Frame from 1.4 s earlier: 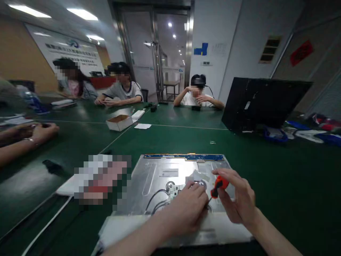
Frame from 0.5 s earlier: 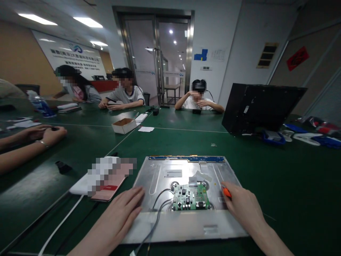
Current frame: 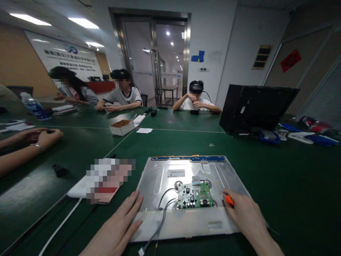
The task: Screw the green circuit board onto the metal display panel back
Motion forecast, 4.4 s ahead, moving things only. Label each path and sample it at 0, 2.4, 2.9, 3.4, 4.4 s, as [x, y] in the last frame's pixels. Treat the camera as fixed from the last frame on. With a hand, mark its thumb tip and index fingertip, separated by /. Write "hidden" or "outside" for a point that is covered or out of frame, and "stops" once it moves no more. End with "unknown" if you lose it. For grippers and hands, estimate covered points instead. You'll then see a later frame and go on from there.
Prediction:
orange and black screwdriver: [230, 201] [280, 196] [271, 183] [263, 171] [278, 173]
metal display panel: [189, 195] [242, 180] [244, 180] [259, 178] [264, 173]
green circuit board: [194, 196] [249, 183] [257, 183] [265, 182] [270, 175]
left hand: [138, 220]/[144, 196] [214, 201]/[207, 180] [216, 223]/[212, 183] [241, 221]/[231, 183] [254, 206]/[232, 175]
right hand: [227, 200]/[222, 192] [273, 200]/[269, 196] unknown

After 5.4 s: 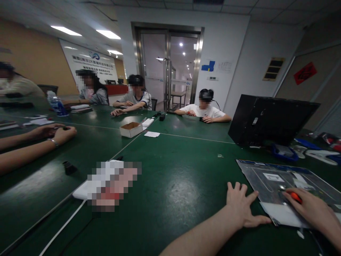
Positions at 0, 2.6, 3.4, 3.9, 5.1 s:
orange and black screwdriver: [296, 198] [182, 237] [228, 189] [218, 197] [182, 179]
metal display panel: [292, 194] [217, 206] [192, 207] [190, 207] [188, 207]
green circuit board: [299, 198] [192, 211] stops
left hand: [272, 222]/[256, 192] [196, 176]/[200, 176] [174, 179]/[175, 179] [179, 176]/[179, 177] [174, 180]/[175, 182]
right hand: [281, 193]/[282, 194] outside/[175, 227] [221, 187]/[217, 185] [216, 197]/[205, 190] [182, 182]/[178, 181]

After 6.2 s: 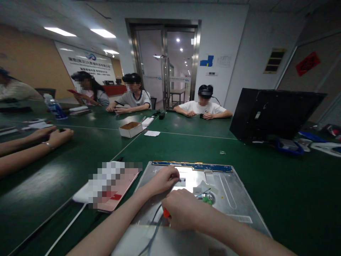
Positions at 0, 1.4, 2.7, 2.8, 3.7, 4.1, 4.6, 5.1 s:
orange and black screwdriver: [167, 213] [195, 226] [202, 184] [203, 184] [198, 216] [200, 207] [203, 198] [222, 204]
green circuit board: [197, 205] [189, 211] [192, 189] [192, 188] [190, 212] [191, 211] [194, 211] [196, 209]
left hand: [176, 179]/[177, 182] [181, 185]/[185, 179] [179, 182]/[184, 180] [179, 182]/[184, 180] [180, 183]/[183, 180] [180, 184]/[183, 181] [178, 181]/[183, 182] [178, 182]/[180, 184]
right hand: [171, 223]/[170, 216] [194, 226]/[187, 213] [199, 184]/[198, 184] [200, 184]/[199, 184] [198, 227]/[196, 216] [194, 230]/[191, 203] [196, 215]/[190, 193] [218, 233]/[206, 197]

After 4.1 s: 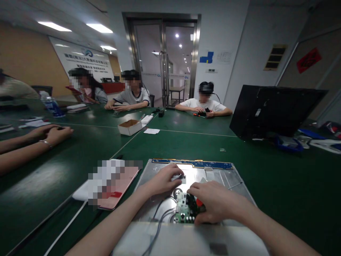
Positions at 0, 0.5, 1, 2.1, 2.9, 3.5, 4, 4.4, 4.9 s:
orange and black screwdriver: [200, 204] [203, 194] [222, 201] [229, 182] [226, 187] [226, 178] [201, 161] [198, 168] [197, 170]
left hand: [180, 181]/[183, 178] [178, 178]/[183, 179] [178, 179]/[180, 181] [175, 179]/[180, 180] [177, 175]/[179, 177] [180, 173]/[182, 173] [182, 188]/[182, 186] [184, 188]/[184, 189] [181, 190]/[183, 191]
right hand: [195, 226]/[192, 200] [197, 212]/[190, 190] [218, 228]/[207, 194] [226, 161]/[213, 172] [226, 166]/[217, 178] [225, 160]/[219, 172] [203, 143]/[195, 154] [200, 150]/[192, 161] [198, 153]/[191, 165]

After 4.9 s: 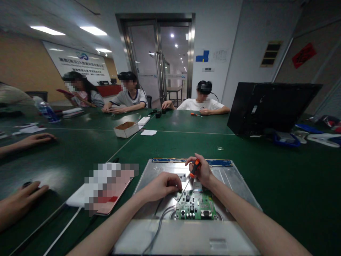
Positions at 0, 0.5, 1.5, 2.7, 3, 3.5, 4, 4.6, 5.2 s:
orange and black screwdriver: [193, 171] [196, 167] [188, 166] [183, 166] [182, 166] stops
right hand: [194, 153]/[188, 165] [198, 149]/[190, 160] [183, 173]/[185, 168] [182, 172]/[178, 162] [180, 172]/[177, 162] [179, 173]/[177, 162] [180, 171]/[174, 160] [179, 172]/[172, 160] [181, 173]/[171, 161]

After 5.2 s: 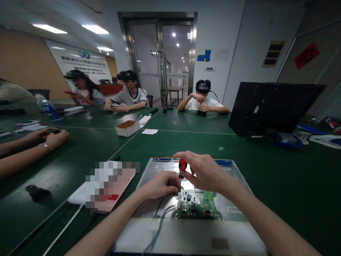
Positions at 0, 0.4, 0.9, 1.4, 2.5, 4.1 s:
right hand: [183, 172]/[173, 160] [184, 174]/[175, 163] [180, 175]/[178, 168] [182, 173]/[176, 164] stops

